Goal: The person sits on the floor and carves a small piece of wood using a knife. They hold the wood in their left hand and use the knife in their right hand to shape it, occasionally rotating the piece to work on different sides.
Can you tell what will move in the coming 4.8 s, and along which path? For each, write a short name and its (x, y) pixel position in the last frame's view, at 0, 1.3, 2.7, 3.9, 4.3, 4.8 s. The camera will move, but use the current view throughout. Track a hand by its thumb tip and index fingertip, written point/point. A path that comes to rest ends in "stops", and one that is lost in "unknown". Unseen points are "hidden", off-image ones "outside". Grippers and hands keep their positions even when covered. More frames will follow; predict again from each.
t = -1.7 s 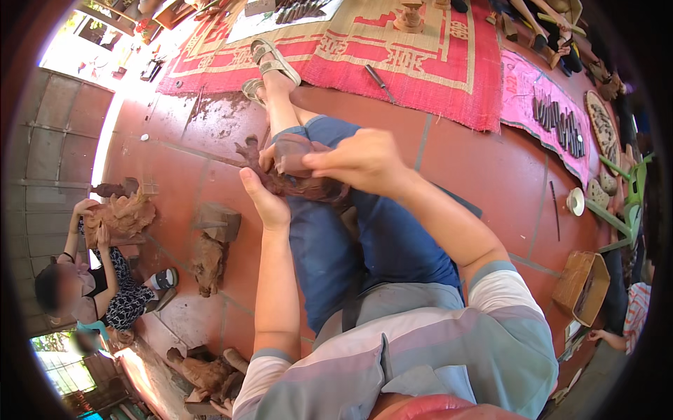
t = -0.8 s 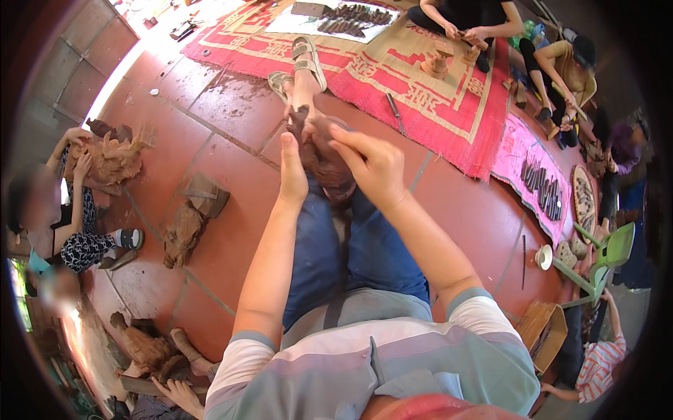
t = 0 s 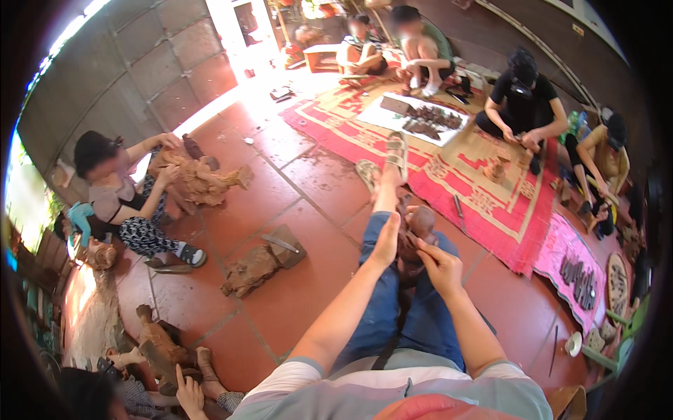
dark brown carved wooden figurine: (414, 234) (421, 238) (439, 228) (419, 236) (420, 231) (441, 235)
slim brown stick-shaped carving tool: (416, 243) (439, 214) (450, 238) (439, 232) (434, 238) (449, 238)
left hand: (394, 213)/(415, 210) (399, 209)/(413, 207) (423, 196)/(431, 201) (393, 202)/(415, 201) (398, 198)/(417, 197) (424, 204)/(434, 210)
right hand: (422, 253)/(423, 243) (441, 237)/(441, 222) (446, 245)/(445, 230) (440, 243)/(439, 229) (432, 252)/(430, 240) (447, 251)/(447, 236)

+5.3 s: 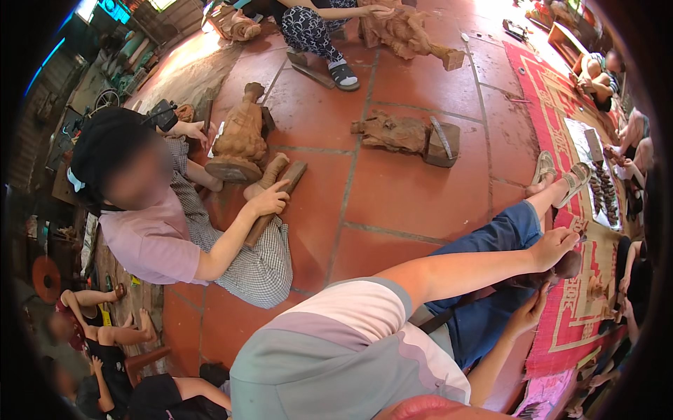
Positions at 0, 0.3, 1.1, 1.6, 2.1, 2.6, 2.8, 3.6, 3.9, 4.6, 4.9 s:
dark brown carved wooden figurine: (554, 269) (560, 270) (535, 250) (536, 252) (537, 252) (539, 247) (534, 253) (542, 253) (547, 259) (537, 254) (539, 250)
slim brown stick-shaped carving tool: (548, 283) (551, 279) (560, 264) (542, 260) (555, 260) (542, 280) (568, 276) (548, 249) (556, 246) (574, 246) (547, 256)
left hand: (576, 235)/(571, 243) (576, 243)/(579, 237) (560, 212)/(565, 222) (563, 210)/(567, 213) (564, 210)/(568, 223) (563, 208)/(567, 209) (561, 210)/(565, 221) (561, 207)/(568, 225) (562, 212)/(569, 228) (560, 207)/(566, 226) (560, 208)/(567, 223)
right hand: (537, 295)/(546, 284) (555, 286)/(564, 276) (549, 273)/(559, 264) (536, 278)/(542, 266) (545, 273)/(556, 261) (534, 293)/(544, 283) (550, 285)/(563, 278) (527, 279)/(547, 255) (534, 271)/(550, 252) (563, 271)/(578, 254) (539, 278)/(554, 262)

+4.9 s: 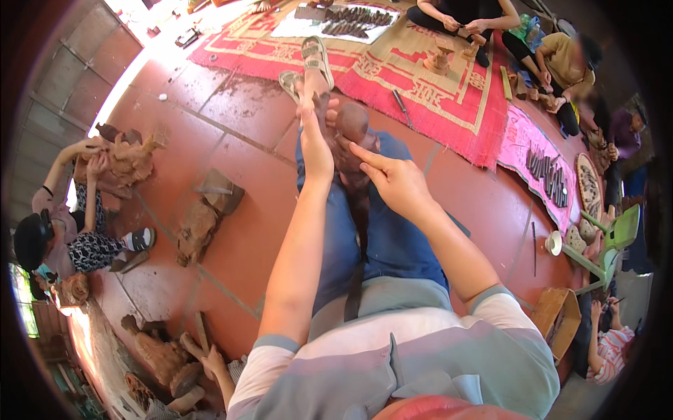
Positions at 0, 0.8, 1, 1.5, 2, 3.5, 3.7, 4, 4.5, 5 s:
dark brown carved wooden figurine: (351, 142) (358, 143) (351, 142) (349, 144) (352, 139) (357, 154) (353, 151) (353, 151) (353, 151) (354, 143)
slim brown stick-shaped carving tool: (348, 146) (352, 151) (340, 146) (345, 139) (348, 148) (472, 227) (463, 218) (448, 186) (399, 149) (410, 127)
left hand: (303, 111)/(331, 101) (299, 111)/(332, 103) (294, 114)/(328, 106) (297, 111)/(327, 102) (296, 112)/(325, 104) (384, 203)/(376, 191) (365, 242)/(359, 232) (286, 228)/(270, 218) (320, 214)/(293, 198) (332, 130)/(317, 108)
right hand: (370, 163)/(360, 139) (373, 169)/(363, 149) (369, 167)/(354, 152) (370, 161)/(361, 138) (373, 167)/(360, 150) (473, 228)/(470, 219) (466, 218)/(462, 208) (452, 187)/(450, 173) (402, 149)/(401, 140) (412, 120)/(402, 116)

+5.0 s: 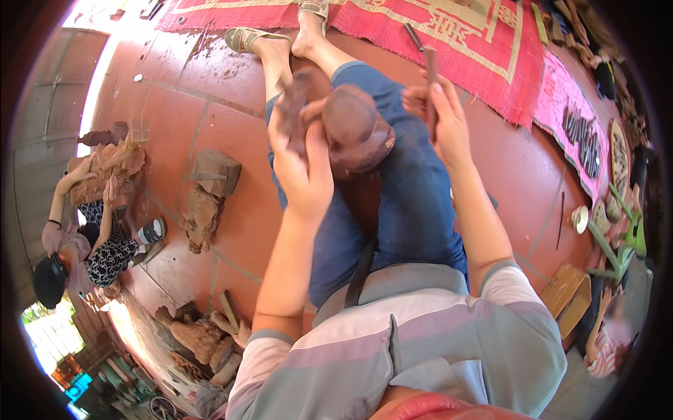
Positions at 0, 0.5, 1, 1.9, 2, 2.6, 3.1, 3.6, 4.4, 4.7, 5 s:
dark brown carved wooden figurine: (352, 134) (333, 136) (334, 139) (326, 137) (319, 142) (318, 144) (326, 136) (312, 143) stops
slim brown stick-shaped carving tool: (431, 92) (374, 113) (390, 110) (296, 99) (296, 104) (294, 101) (302, 97) (288, 132) (282, 107) (283, 105) (288, 118)
left hand: (317, 126)/(288, 93) (306, 85)/(312, 66) (320, 134)/(305, 99) (326, 139)/(297, 98) (321, 139)/(290, 100) (311, 141)/(282, 103) (322, 145)/(298, 109) (318, 144)/(296, 115) (309, 141)/(291, 110) (305, 138)/(285, 108) (306, 137)/(291, 108)
right hand: (435, 84)/(419, 74) (381, 122)/(372, 112) (391, 127)/(392, 105) (324, 116)/(323, 102) (328, 123)/(328, 112) (320, 123)/(321, 114) (322, 121)/(312, 108) (313, 147)/(306, 131) (312, 134)/(311, 125) (307, 128)/(301, 117) (316, 140)/(314, 132)

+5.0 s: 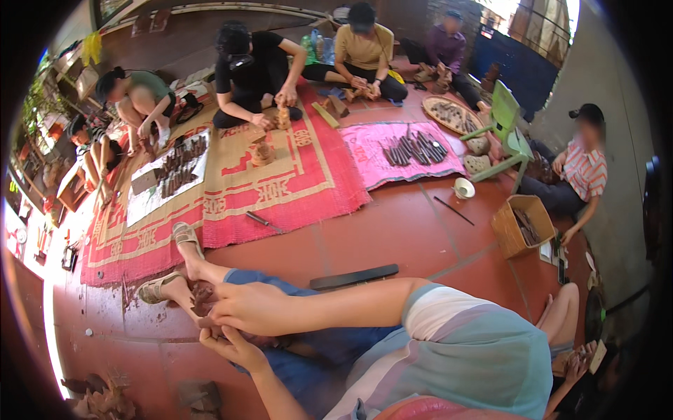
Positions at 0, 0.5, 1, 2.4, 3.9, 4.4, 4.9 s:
slim brown stick-shaped carving tool: (207, 321) (202, 312) (206, 309) (201, 313) (211, 306) (206, 309) (211, 306)
right hand: (228, 325)/(225, 322) (224, 315)/(224, 311) (221, 315)/(220, 313) (220, 324)/(220, 323) (224, 306)/(223, 305) (226, 311)/(218, 304) (228, 303)/(220, 299)

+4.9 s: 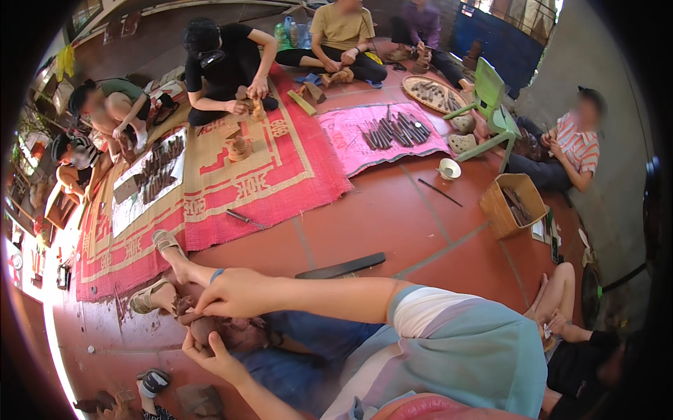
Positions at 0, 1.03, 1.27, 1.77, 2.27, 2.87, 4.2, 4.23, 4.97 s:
slim brown stick-shaped carving tool: (191, 317) (191, 318) (192, 316) (195, 309) (204, 301) hidden hidden hidden (169, 197)
left hand: (209, 333)/(193, 326) (214, 333)/(195, 330) (195, 373)/(212, 374) outside/(558, 378) unknown
right hand: (207, 313)/(199, 309) (212, 312)/(203, 311) (209, 315)/(202, 313) (214, 303)/(206, 299) (218, 299)/(210, 297) (201, 303)/(184, 288) (200, 302)/(192, 300) (199, 302)/(191, 300) (177, 195)/(172, 193)

